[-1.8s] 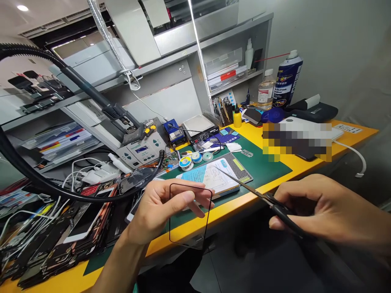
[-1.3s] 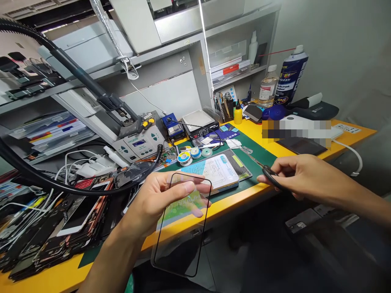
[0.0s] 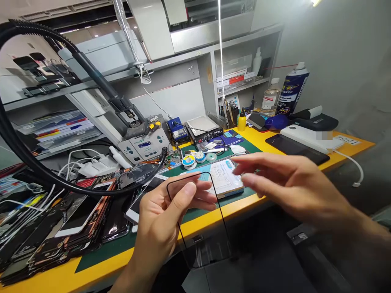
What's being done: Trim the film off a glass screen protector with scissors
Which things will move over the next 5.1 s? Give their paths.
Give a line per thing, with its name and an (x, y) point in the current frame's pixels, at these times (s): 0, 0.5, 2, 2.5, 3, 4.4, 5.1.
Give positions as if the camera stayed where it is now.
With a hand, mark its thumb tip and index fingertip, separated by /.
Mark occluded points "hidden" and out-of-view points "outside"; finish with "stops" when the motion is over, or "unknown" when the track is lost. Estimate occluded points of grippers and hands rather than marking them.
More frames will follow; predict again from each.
black-rimmed glass screen protector: (199, 218) (200, 218) (170, 188) (172, 178) (185, 177) (178, 163) (170, 182)
black-handled scissors: (258, 162) (258, 163) (258, 163) (258, 163) (258, 163) (283, 179) (225, 210)
left hand: (197, 184)/(200, 180) (199, 192)/(201, 182) (178, 205)/(183, 189) (199, 191)/(204, 195) (210, 189)/(212, 191) (197, 164)/(191, 163) (191, 181)/(189, 185)
right hand: (241, 177)/(233, 165) (224, 199)/(210, 179) (216, 198)/(216, 198) (225, 204)/(221, 210) (223, 186)/(220, 186) (278, 191)/(275, 194) (220, 246)/(225, 233)

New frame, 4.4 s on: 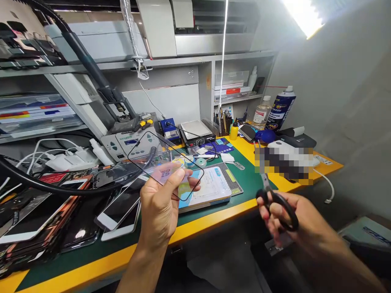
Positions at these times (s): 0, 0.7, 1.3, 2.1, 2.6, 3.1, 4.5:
black-rimmed glass screen protector: (166, 165) (154, 186) (152, 191) (150, 197) (146, 200) (147, 199) (221, 161)
black-handled scissors: (268, 191) (209, 220) (205, 216) (207, 219) (205, 220) (205, 219) (253, 194)
left hand: (186, 168)/(179, 167) (177, 186)/(174, 190) (175, 188)/(175, 192) (177, 194)/(177, 198) (176, 194)/(176, 199) (175, 193)/(177, 198) (240, 167)/(232, 168)
right hand: (262, 202)/(259, 205) (200, 260)/(207, 245) (195, 262)/(204, 244) (205, 256)/(205, 246) (198, 255)/(203, 249) (191, 260)/(205, 247) (243, 199)/(245, 216)

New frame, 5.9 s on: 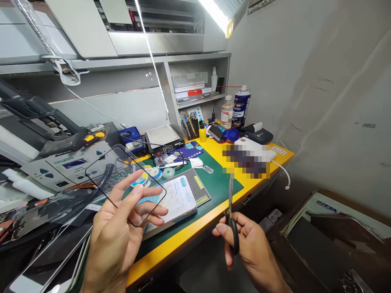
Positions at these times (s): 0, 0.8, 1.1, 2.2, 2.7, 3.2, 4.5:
black-rimmed glass screen protector: (125, 184) (109, 184) (100, 191) (78, 204) (74, 206) (76, 203) (184, 164)
black-handled scissors: (230, 213) (181, 223) (172, 228) (161, 240) (159, 241) (161, 240) (208, 205)
left hand: (150, 190)/(142, 174) (136, 184)/(130, 187) (130, 188)/(127, 191) (119, 198)/(117, 202) (117, 200)/(116, 204) (123, 196)/(119, 203) (200, 168)/(195, 169)
right hand: (215, 221)/(218, 228) (163, 259)/(171, 250) (152, 269)/(163, 259) (136, 282)/(150, 274) (133, 287)/(152, 279) (136, 281)/(156, 279) (200, 208)/(197, 232)

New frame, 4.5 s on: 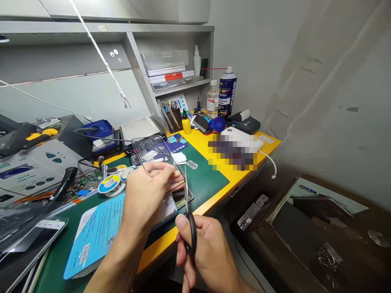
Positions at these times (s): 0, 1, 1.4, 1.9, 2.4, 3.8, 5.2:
black-rimmed glass screen protector: (158, 163) (81, 204) (65, 214) (53, 220) (50, 220) (72, 207) outside
black-handled scissors: (188, 208) (166, 251) (161, 250) (159, 253) (160, 252) (168, 245) (155, 252)
left hand: (178, 167)/(172, 168) (116, 202)/(113, 202) (111, 207)/(108, 211) (108, 212)/(103, 213) (105, 215)/(102, 216) (118, 207)/(117, 209) (72, 234)/(69, 238)
right hand: (176, 216)/(176, 241) outside/(160, 291) outside outside outside outside outside

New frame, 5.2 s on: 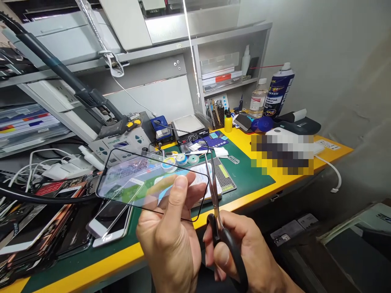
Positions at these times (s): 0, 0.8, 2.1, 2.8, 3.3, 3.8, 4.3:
black-rimmed glass screen protector: (154, 184) (150, 187) (144, 187) (143, 187) (151, 178) (156, 181) (162, 179)
black-handled scissors: (216, 212) (216, 214) (213, 212) (219, 209) (218, 219) stops
left hand: (181, 178)/(179, 179) (181, 179)/(177, 183) (182, 178)/(174, 182) (179, 179)/(174, 182) (181, 178)/(175, 178) (186, 180)/(178, 182) (192, 183)/(182, 183)
right hand: (200, 252)/(208, 246) (198, 254)/(208, 249) (196, 256)/(211, 250) (210, 237)/(212, 244) (220, 273)/(215, 261) (217, 267)/(214, 259) (215, 270)/(221, 266)

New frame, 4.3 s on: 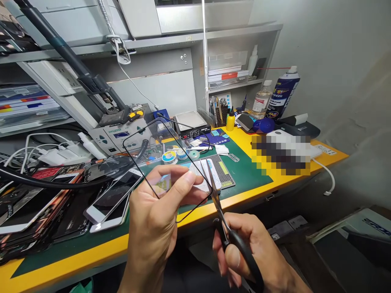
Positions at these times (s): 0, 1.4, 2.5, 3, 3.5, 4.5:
black-rimmed glass screen protector: (167, 168) (175, 164) (178, 164) (180, 167) (180, 171) (175, 176)
black-handled scissors: (220, 212) (219, 219) (219, 222) (217, 225) (217, 225) (211, 231)
left hand: (197, 173)/(187, 173) (201, 173)/(192, 175) (203, 173)/(195, 177) (205, 175)/(197, 178) (204, 175)/(195, 180) (191, 170)/(190, 173)
right hand: (214, 256)/(218, 255) (210, 261)/(224, 262) (208, 254)/(228, 263) (202, 256)/(226, 262) (200, 252)/(223, 263) (201, 264)/(223, 268)

